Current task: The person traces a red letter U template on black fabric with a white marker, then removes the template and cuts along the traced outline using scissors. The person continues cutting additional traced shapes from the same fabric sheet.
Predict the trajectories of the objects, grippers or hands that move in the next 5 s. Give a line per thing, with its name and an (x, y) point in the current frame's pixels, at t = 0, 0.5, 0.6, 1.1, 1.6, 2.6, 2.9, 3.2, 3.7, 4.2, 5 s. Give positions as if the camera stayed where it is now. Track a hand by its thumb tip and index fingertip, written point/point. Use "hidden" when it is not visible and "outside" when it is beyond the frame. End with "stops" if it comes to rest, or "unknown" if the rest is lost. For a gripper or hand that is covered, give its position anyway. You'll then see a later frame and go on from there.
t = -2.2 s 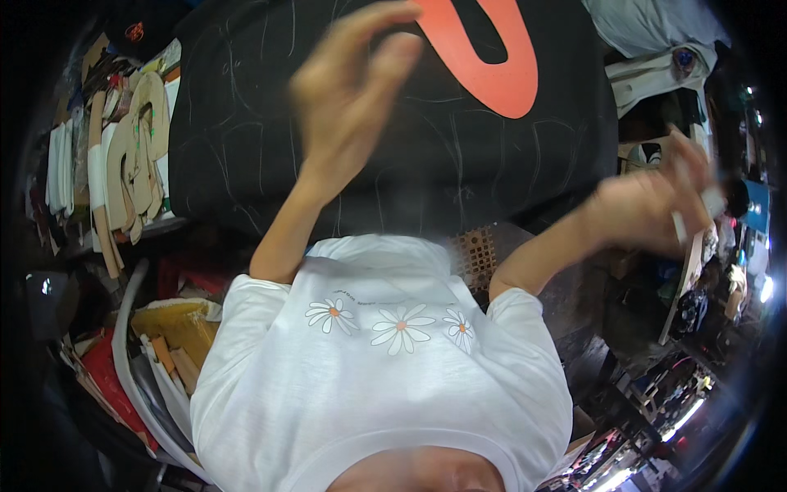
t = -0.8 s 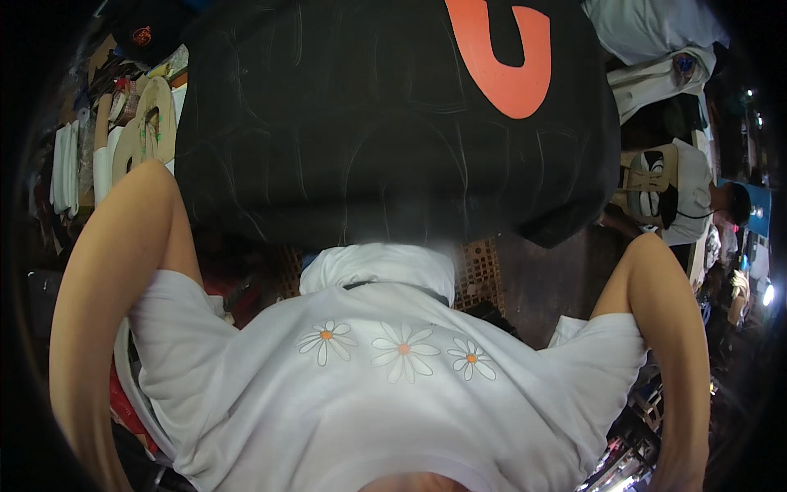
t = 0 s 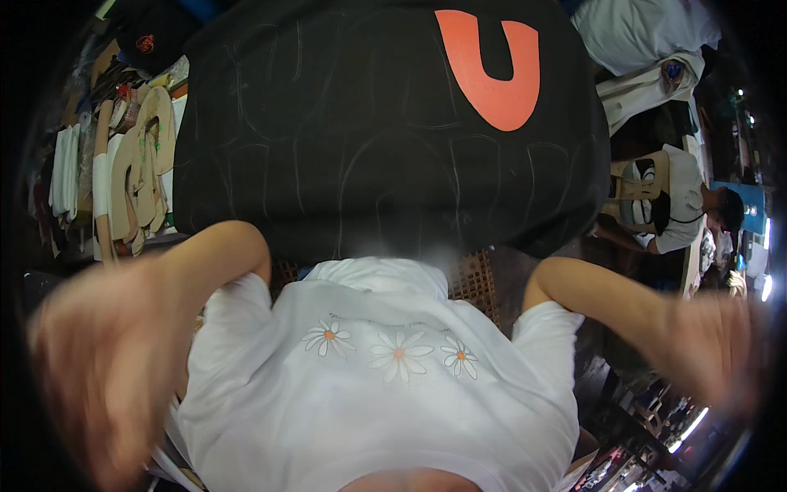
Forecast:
red U-shaped template with beige back: (502, 97) (497, 95) (498, 95) (499, 94) (495, 100) (497, 99) (498, 99) (497, 96) (479, 93) (476, 93) (490, 96)
white marking pencil: hidden (557, 107) (560, 106) (569, 94) (563, 94) (563, 95) (566, 96) (541, 63) (455, 18) (450, 3) (489, 40)
right hand: (748, 338)/(747, 340) (528, 95)/(543, 104) (526, 96)/(542, 104) (539, 84)/(550, 89) (538, 85)/(548, 91) (537, 82)/(548, 90) (543, 81)/(553, 87) (549, 56)/(538, 52) (449, 9)/(446, 20) outside/(441, 6) (483, 31)/(482, 44)

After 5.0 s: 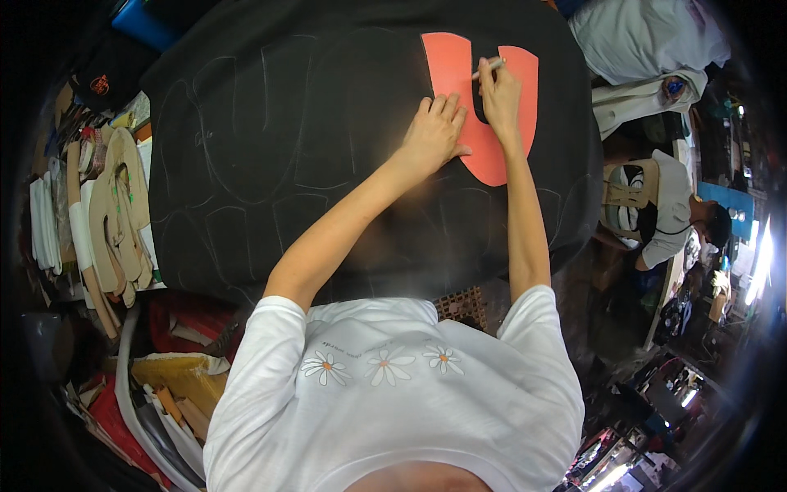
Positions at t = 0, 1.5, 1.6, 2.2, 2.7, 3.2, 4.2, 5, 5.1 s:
red U-shaped template with beige back: (487, 143) (494, 142) (493, 142) (492, 142) (505, 140) (495, 142) (291, 186) stops
white marking pencil: (488, 69) (556, 58) (556, 59) (524, 174) (455, 89) (552, 108) (449, 104) (460, 98) (462, 97)
left hand: (466, 149)/(463, 109) (466, 150)/(462, 107) (465, 149)/(462, 107) (465, 148)/(460, 108) (444, 54)/(448, 36) (452, 100)/(436, 74) (240, 168)/(230, 164) stops
right hand: (483, 60)/(480, 73) (556, 47)/(546, 53) (556, 51)/(546, 57) (513, 167)/(516, 175) (447, 83)/(447, 93) (543, 99)/(545, 90) (437, 96)/(436, 101) (455, 91)/(452, 97) (456, 90)/(453, 93)

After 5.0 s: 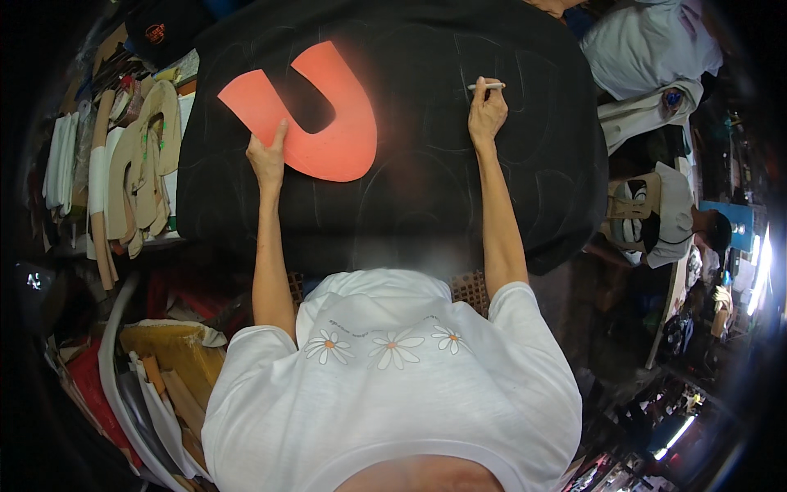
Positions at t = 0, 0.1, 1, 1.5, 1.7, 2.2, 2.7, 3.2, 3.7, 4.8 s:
red U-shaped template with beige back: (326, 148) (325, 148) (319, 149) (324, 149) (322, 147) (384, 132) (456, 150) (260, 163) (258, 135) (165, 107)
white marking pencil: (486, 86) (488, 85) (558, 255) hidden hidden hidden (634, 271) (556, 220) (364, 137) (350, 145)
black fabric sheet: (396, 132) (396, 132) (396, 132) (409, 121) (407, 120) (445, 130) (441, 137) (440, 127) (424, 124) (424, 124)
left hand: (284, 119)/(274, 119) (283, 120)/(273, 120) (278, 119)/(270, 117) (280, 119)/(272, 117) (280, 120)/(271, 116) (335, 111)/(327, 114) (414, 116)/(411, 111) (287, 138)/(290, 113) (255, 160)/(260, 138) (193, 118)/(164, 119)
right hand: (483, 80)/(479, 85) (483, 78)/(480, 82) (559, 235)/(557, 245) (546, 242)/(533, 241) (553, 246)/(551, 254) (652, 277)/(644, 291) (640, 258)/(642, 273) (632, 237)/(634, 250) (346, 145)/(350, 132) (336, 151)/(338, 140)

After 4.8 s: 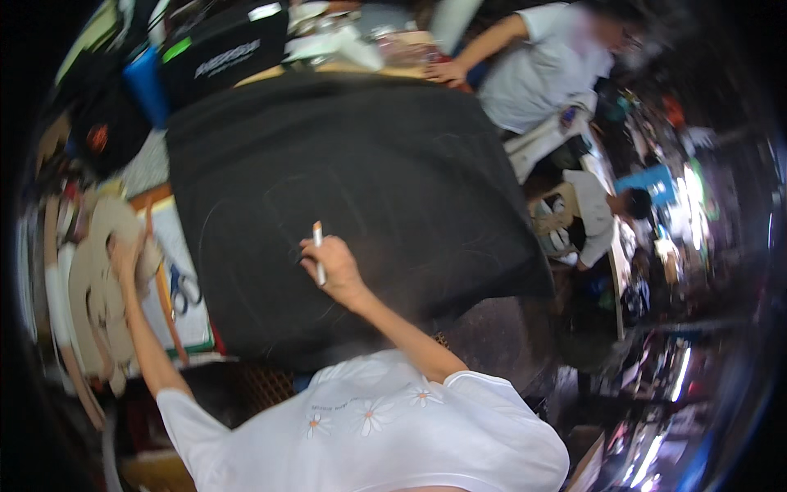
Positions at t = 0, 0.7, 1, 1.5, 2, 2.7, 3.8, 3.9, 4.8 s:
red U-shaped template with beige back: (113, 224) (72, 236) (90, 259) stops
white marking pencil: (320, 255) (315, 254) (330, 253) (367, 260) (438, 227) (448, 228) (458, 220) stops
left hand: (142, 236)/(111, 236) (107, 268)/(81, 250) (188, 257)/(180, 238) (349, 252)/(352, 239) (424, 218)/(425, 207) (442, 212)/(440, 200) (453, 216)/(447, 204) (453, 211)/(449, 199) (443, 213)/(442, 203)
right hand: (307, 262)/(309, 252) (301, 263)/(304, 251) (321, 251)/(317, 242) (397, 266)/(374, 259) (447, 255)/(424, 235) (446, 252)/(444, 226) (464, 247)/(451, 225) stops

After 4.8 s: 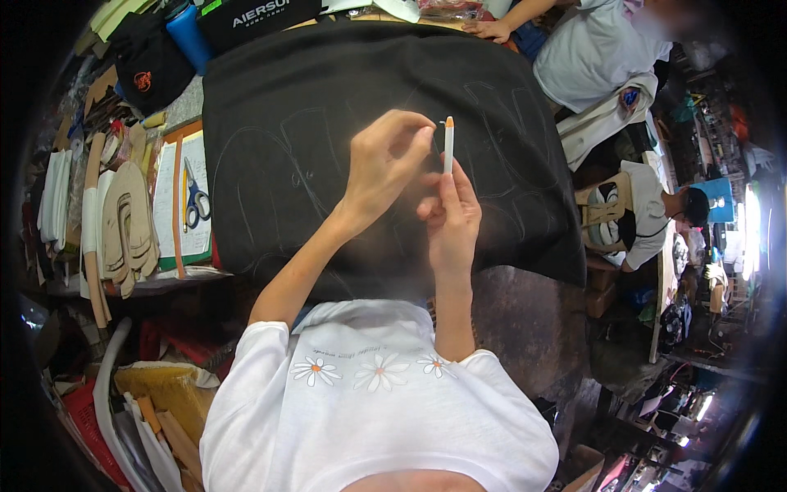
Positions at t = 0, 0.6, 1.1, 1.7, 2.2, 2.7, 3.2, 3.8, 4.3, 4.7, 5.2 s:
white marking pencil: (449, 148) (447, 148) (447, 148) (403, 160) stops
blue-handled scissors: (193, 192) (193, 192) (193, 192) (194, 175) (291, 162) (389, 181) (425, 216) (421, 215) (420, 207) stops
left hand: (425, 132)/(426, 123) (427, 132)/(432, 120) (435, 142)/(433, 130) (203, 181)/(188, 173) (287, 160)/(283, 140) (389, 171)/(405, 158) (379, 158)/(380, 150) (382, 169)/(380, 164) (382, 169)/(385, 164) stops
right hand: (448, 179)/(443, 156) (446, 179)/(443, 157) (448, 179)/(446, 159) (416, 160)/(409, 149) (385, 196)/(378, 184) (422, 213)/(392, 205) (410, 246)/(422, 255) (420, 247)/(440, 239) (422, 240)/(442, 232) stops

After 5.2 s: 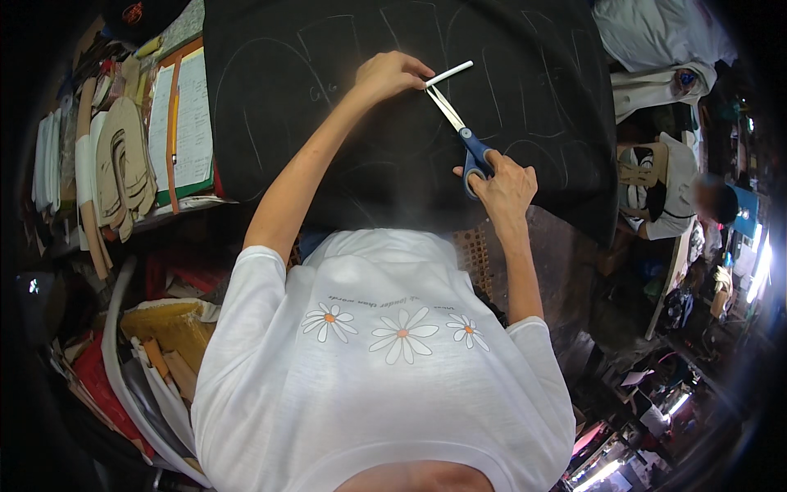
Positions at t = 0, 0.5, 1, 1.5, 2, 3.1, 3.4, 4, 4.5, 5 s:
right hand: (464, 170)/(487, 166) (467, 169)/(489, 167) (471, 165)/(497, 159) (468, 169)/(490, 167) (466, 169)/(489, 166) (461, 162)/(493, 165) (457, 163)/(491, 165) (460, 162)/(494, 162) (453, 160)/(488, 162) (452, 160)/(488, 162)

